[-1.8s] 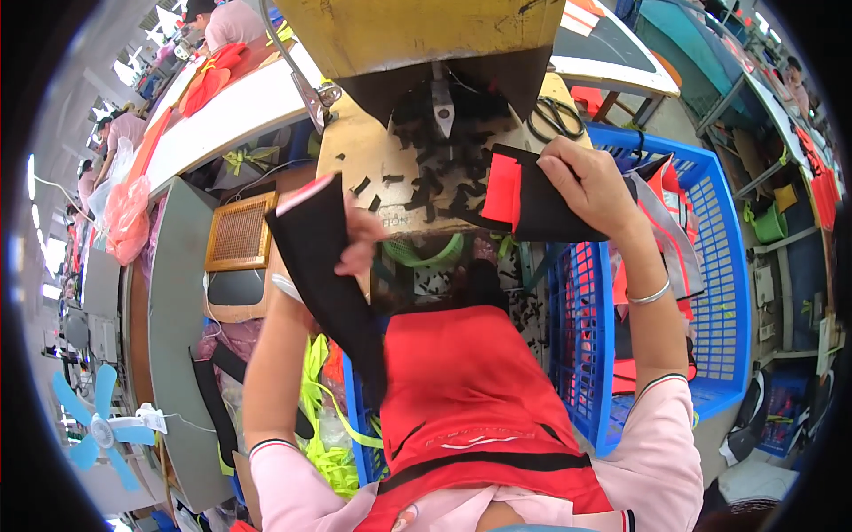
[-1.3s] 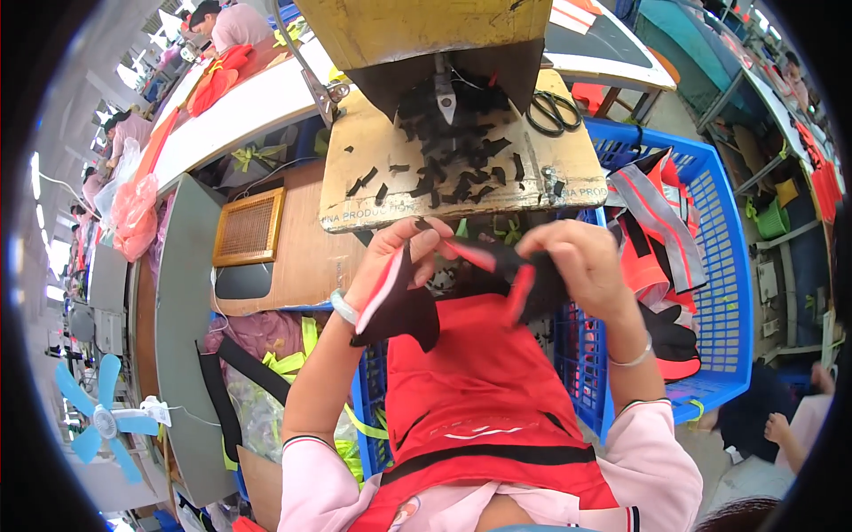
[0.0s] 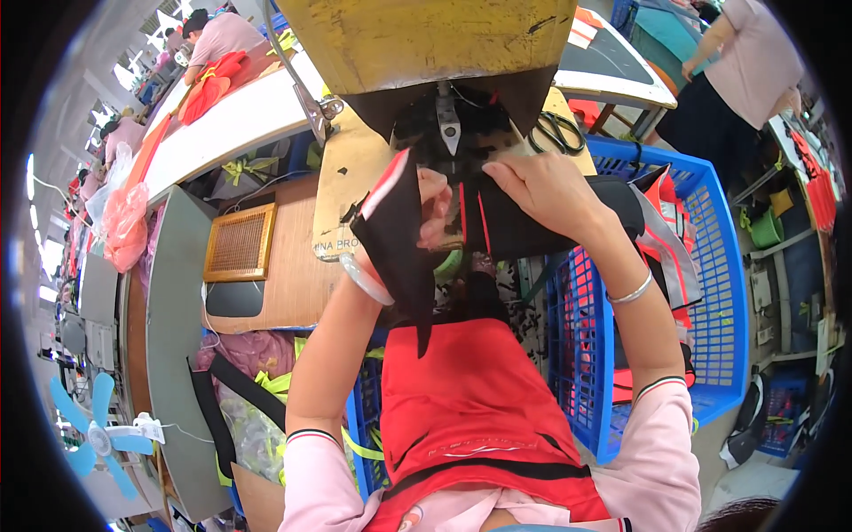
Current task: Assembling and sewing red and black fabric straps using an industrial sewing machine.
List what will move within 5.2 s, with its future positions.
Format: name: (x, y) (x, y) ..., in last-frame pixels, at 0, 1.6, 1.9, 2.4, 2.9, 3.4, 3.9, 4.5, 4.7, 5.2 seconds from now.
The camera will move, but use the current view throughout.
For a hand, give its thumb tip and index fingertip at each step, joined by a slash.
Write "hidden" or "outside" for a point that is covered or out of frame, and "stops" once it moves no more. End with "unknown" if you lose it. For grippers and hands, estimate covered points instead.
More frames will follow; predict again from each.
stack of red and black straps: (532, 223) (730, 403) (676, 402) stops
black-edged red fabric strap: (248, 388) hidden hidden (269, 379) (272, 399) (353, 395) (522, 393) (603, 285) (585, 293) (614, 270)
black-edged red fabric strap: (213, 419) (213, 419) (213, 419) (213, 419) (201, 437) (266, 404) (404, 453) (433, 388) (433, 388) (442, 380)
left hand: (439, 179)/(437, 195) (297, 358)/(296, 352) (320, 329)/(315, 322) (303, 397)/(296, 401) (344, 392)/(337, 378) (493, 420)/(491, 404) (421, 408)/(419, 382) (422, 282)/(426, 284) (424, 273)/(428, 275) (457, 267)/(459, 258)
right hand: (492, 170)/(507, 177) (796, 334)/(767, 324) (681, 330)/(674, 343) (627, 389)/(631, 405) (538, 319)/(538, 324) (363, 358)/(356, 335) (485, 399)/(479, 381) (479, 307)/(488, 293) (469, 301)/(477, 290) (491, 268)/(489, 258)

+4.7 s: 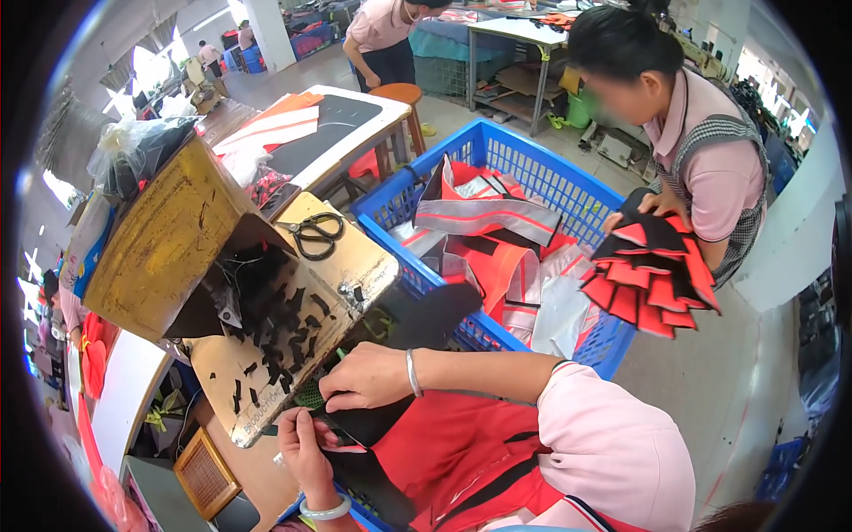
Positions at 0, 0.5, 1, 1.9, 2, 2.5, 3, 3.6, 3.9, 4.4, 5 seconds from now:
black-edged red fabric strap: (415, 332) (396, 311) (333, 336) (325, 315) (337, 330) (365, 362) (352, 368) (344, 375) (316, 397) (405, 455) (340, 323)
black-edged red fabric strap: (370, 481) (358, 474) (322, 446) (295, 419) (324, 419) (279, 428) (261, 392) (240, 389) (259, 429) (349, 460) (241, 422)
left hand: (301, 413)/(306, 411) (308, 395)/(309, 387) (257, 347)/(258, 347) (250, 362)/(257, 354) (301, 401)/(301, 391) (273, 400)/(262, 392) (244, 366)/(243, 364) (213, 369)/(218, 366) (231, 410)/(224, 392) (351, 467)/(329, 439) (265, 389)/(264, 380)
right hand: (335, 410)/(338, 398) (322, 380)/(321, 373) (276, 331)/(283, 326) (278, 300)/(284, 295) (296, 310)/(303, 306) (294, 345)/(293, 337) (265, 311)/(277, 319) (292, 280)/(294, 264) (318, 413)/(284, 364) (351, 447)/(344, 436) (291, 331)/(299, 323)

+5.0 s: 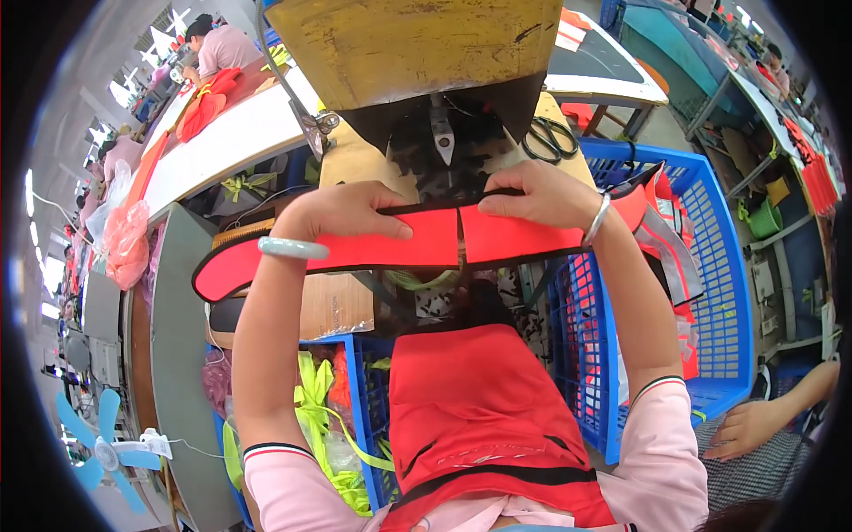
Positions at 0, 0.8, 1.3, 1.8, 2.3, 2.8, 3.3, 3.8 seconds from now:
black-edged red fabric strap: (539, 235) (546, 180) (660, 321) (726, 401) hidden hidden hidden hidden
black-edged red fabric strap: (346, 249) (352, 222) (637, 287) (726, 374) hidden hidden hidden hidden
left hand: (407, 237)/(406, 226) (384, 195)/(384, 199) (625, 308)/(645, 262) (586, 420)/(600, 397) (457, 397)/(457, 394) (433, 362)/(439, 344) (452, 384)/(464, 373) (426, 328)/(423, 314)
right hand: (489, 205)/(494, 203) (516, 147)/(522, 152) (701, 295)/(696, 270) (760, 375)/(761, 344) (715, 498)/(726, 470) (490, 400)/(484, 389) (477, 382)/(476, 377) (514, 332)/(503, 334)

